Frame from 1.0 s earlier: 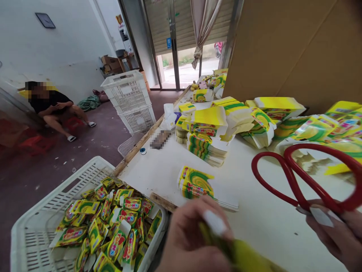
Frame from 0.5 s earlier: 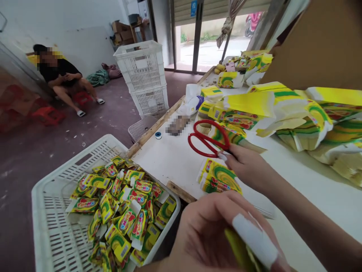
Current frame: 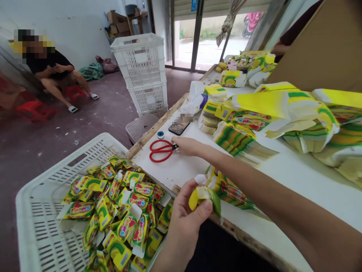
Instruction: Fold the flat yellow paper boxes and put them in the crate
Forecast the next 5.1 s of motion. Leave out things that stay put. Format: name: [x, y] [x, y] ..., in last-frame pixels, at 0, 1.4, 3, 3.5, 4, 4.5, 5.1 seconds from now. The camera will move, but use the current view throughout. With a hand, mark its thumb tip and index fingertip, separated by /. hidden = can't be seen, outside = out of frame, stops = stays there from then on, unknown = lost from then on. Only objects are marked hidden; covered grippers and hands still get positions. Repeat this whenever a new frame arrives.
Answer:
green-yellow banana peel: [204, 199] [334, 266] stops
yellow paper box: hidden [262, 187] [268, 246] outside outside [262, 264] [261, 259]
left hand: [213, 202]/[203, 179] outside [254, 239]/[237, 212] outside/[248, 232] outside/[282, 266] outside/[241, 227] [253, 271]/[246, 223]
right hand: [178, 150]/[172, 145] outside/[355, 267] [271, 268]/[272, 261] outside outside/[251, 236] outside/[254, 249] outside/[258, 263]

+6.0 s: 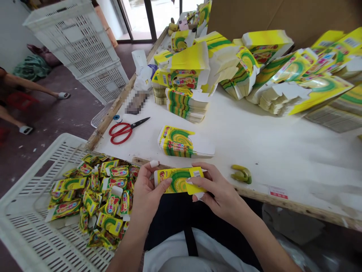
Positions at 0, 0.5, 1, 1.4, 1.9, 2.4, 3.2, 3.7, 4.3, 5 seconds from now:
yellow paper box: [182, 139] [182, 139] [176, 138] [171, 150] [169, 175] [179, 198] [186, 193] [186, 185] [180, 174] [133, 176]
left hand: [173, 177]/[158, 164] [173, 175]/[162, 164] [115, 170]/[105, 166] [153, 182]/[157, 159] [140, 189]/[170, 167] [183, 234]/[175, 160] [193, 197]/[181, 166] [188, 200]/[180, 173] [172, 175]/[157, 161] [99, 165]/[87, 163]
right hand: [197, 188]/[187, 184] [188, 186]/[194, 169] [191, 149]/[186, 138] [181, 164]/[187, 147] [179, 191]/[179, 175] [204, 197]/[188, 201] [195, 190]/[181, 175] [204, 190]/[191, 185] [196, 183]/[190, 174] [191, 150]/[188, 138]

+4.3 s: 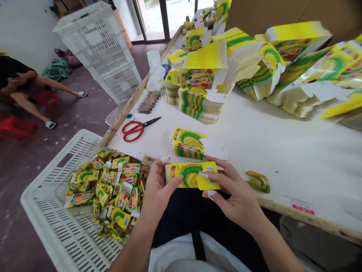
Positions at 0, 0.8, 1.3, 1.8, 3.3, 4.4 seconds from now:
yellow paper box: [192, 175] [144, 173] [115, 172] stops
yellow paper box: [192, 141] [189, 140] [166, 164] [178, 175] [196, 191] [169, 172]
left hand: [184, 176]/[168, 161] [113, 160]/[102, 158] [145, 186]/[163, 161] unknown
right hand: [209, 186]/[202, 176] [203, 152]/[201, 139] [186, 180]/[187, 162] [185, 191]/[186, 180] [204, 192]/[196, 169] [193, 179]/[201, 152]

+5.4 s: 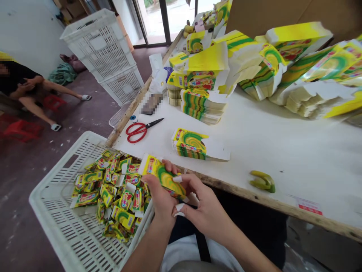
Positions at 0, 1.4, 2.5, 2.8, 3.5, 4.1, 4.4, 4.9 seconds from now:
yellow paper box: [162, 178] hidden hidden [188, 190] [186, 176] [191, 184] [185, 180] [186, 179]

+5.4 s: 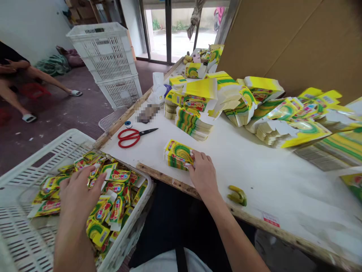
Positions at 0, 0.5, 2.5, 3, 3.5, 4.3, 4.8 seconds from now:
yellow paper box: [134, 203] [77, 223] stops
yellow paper box: [181, 152] [156, 175] [180, 185] [181, 190] [180, 195] hidden hidden
left hand: [108, 170]/[102, 169] [142, 188]/[156, 164] unknown
right hand: [192, 163]/[189, 152] [173, 190]/[177, 171] [192, 189]/[188, 166] [202, 200]/[192, 191] [193, 207]/[187, 198] [191, 166]/[191, 151] [189, 166]/[189, 152]

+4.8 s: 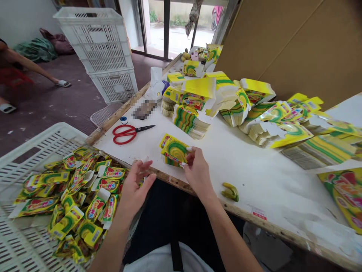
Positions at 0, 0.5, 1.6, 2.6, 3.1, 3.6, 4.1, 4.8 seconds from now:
yellow paper box: [175, 150] [155, 184] [187, 201] [181, 190] [180, 188] [183, 189] hidden hidden
yellow paper box: hidden [184, 152] [184, 152] [184, 152] [184, 152] [184, 152] [180, 150] [145, 186]
left hand: [153, 173]/[147, 161] [127, 193]/[157, 172] [187, 212]/[189, 192] [182, 200]/[174, 176] [173, 181]/[162, 168] [177, 185]/[170, 174] unknown
right hand: [186, 164]/[188, 151] [163, 207]/[168, 189] [191, 194]/[179, 174] [195, 200]/[189, 192] [195, 200]/[187, 194] [188, 198]/[195, 173] [190, 161]/[187, 150] [157, 218]/[165, 193]

